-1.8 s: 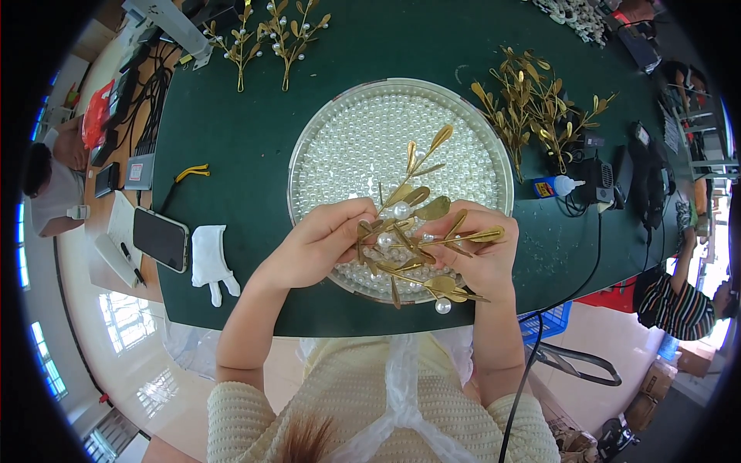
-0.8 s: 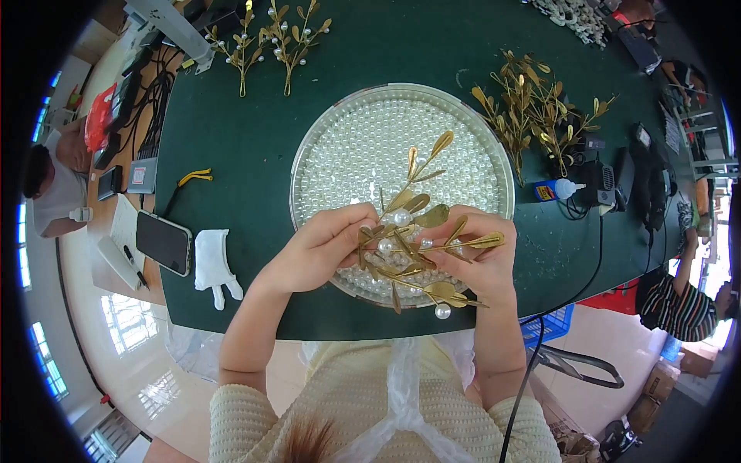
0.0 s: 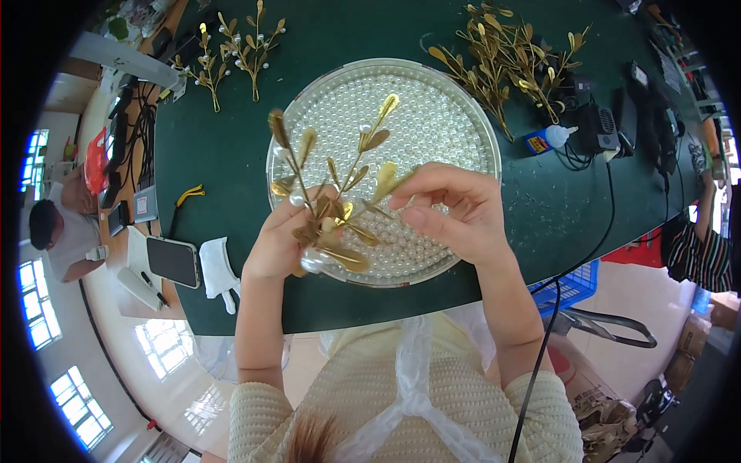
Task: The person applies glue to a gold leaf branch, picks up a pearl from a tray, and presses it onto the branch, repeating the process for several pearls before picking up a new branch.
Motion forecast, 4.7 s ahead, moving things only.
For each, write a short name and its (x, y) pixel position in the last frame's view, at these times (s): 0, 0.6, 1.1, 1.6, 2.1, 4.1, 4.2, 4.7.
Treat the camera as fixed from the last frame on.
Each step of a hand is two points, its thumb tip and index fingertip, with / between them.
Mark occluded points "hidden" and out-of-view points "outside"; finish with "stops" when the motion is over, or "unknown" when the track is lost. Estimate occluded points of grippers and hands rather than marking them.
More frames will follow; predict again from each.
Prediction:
gold leaf branch with pearls: (336, 208) (306, 211) (320, 198) (328, 194) (352, 206) (382, 216) stops
blue glue bottle: (546, 139) (546, 139) (542, 141) (564, 143) (581, 211) (513, 299) stops
left hand: (311, 202)/(336, 198) (312, 221)/(316, 217) (301, 215)/(327, 194) (309, 207)/(336, 187) (320, 200)/(340, 202) (339, 205)/(349, 224) stops
right hand: (413, 215)/(403, 194) (484, 185)/(466, 179) (527, 155)/(557, 133) (560, 152)/(559, 143) (596, 234)/(563, 216) (508, 295)/(533, 303) stops

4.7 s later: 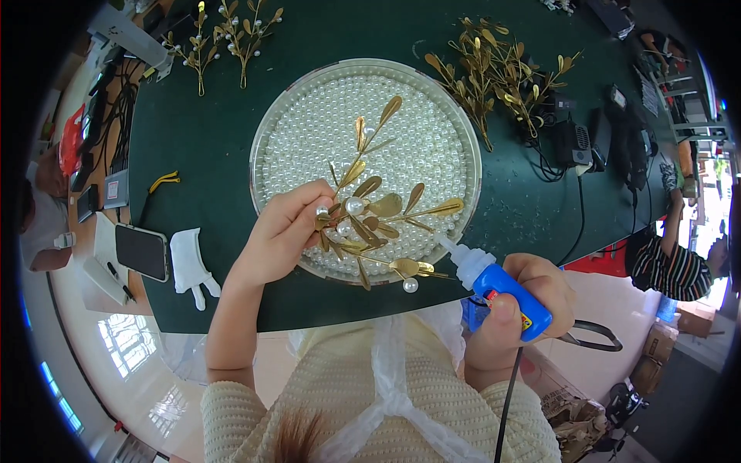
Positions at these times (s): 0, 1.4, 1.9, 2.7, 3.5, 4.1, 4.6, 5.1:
gold leaf branch with pearls: (369, 214) (340, 200) (340, 201) (336, 201) (340, 201) (341, 206) stops
blue glue bottle: (500, 292) (509, 151) (519, 163) stops
left hand: (324, 199)/(332, 217) (309, 204)/(328, 200) (306, 207)/(327, 200) (306, 205)/(325, 194) (311, 195)/(315, 215) (305, 213)/(331, 195) (309, 203)/(326, 203) (313, 200)/(317, 215)
right hand: (497, 292)/(515, 299) (498, 158)/(508, 152) (509, 166)/(521, 170) (414, 211)/(418, 200) (419, 188)/(416, 181) (420, 183)/(425, 184) (427, 181)/(418, 164) (428, 177)/(423, 163)

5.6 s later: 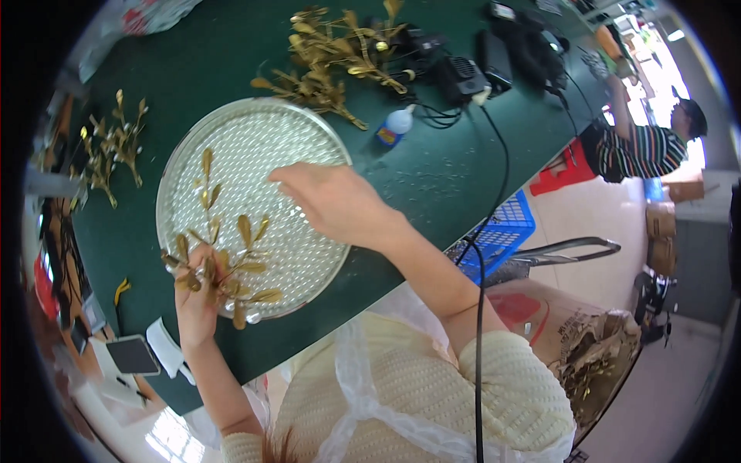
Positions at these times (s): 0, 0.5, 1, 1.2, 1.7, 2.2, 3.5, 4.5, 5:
gold leaf branch with pearls: (222, 262) (224, 260) (229, 255) (233, 256) (235, 256) (239, 260) (242, 246) (242, 245) (249, 247)
left hand: (203, 268)/(214, 255) (204, 260)/(216, 270) (217, 266)/(226, 263) (215, 263)/(224, 263) (218, 265)/(227, 255) (219, 267)/(228, 258) (213, 263)/(224, 242) (210, 256)/(224, 260) (211, 256)/(224, 264)
right hand: (293, 190)/(286, 178) (300, 193)/(294, 182) (290, 209)/(283, 181) (301, 238)/(304, 218) (305, 234)/(311, 221) (299, 223)/(298, 211) (301, 221)/(301, 199) (298, 230)/(307, 203) (299, 232)/(308, 206)

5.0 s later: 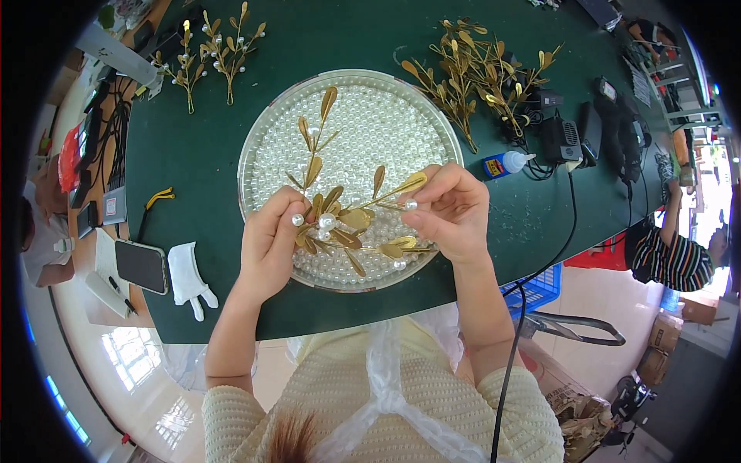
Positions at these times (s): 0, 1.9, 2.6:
gold leaf branch with pearls: (339, 213) (323, 208) (358, 207)
left hand: (296, 206)/(305, 219) (291, 203)/(306, 211) (311, 211)/(321, 205)
right hand: (406, 222)/(427, 201) (396, 223)/(412, 204) (454, 191)/(455, 187)

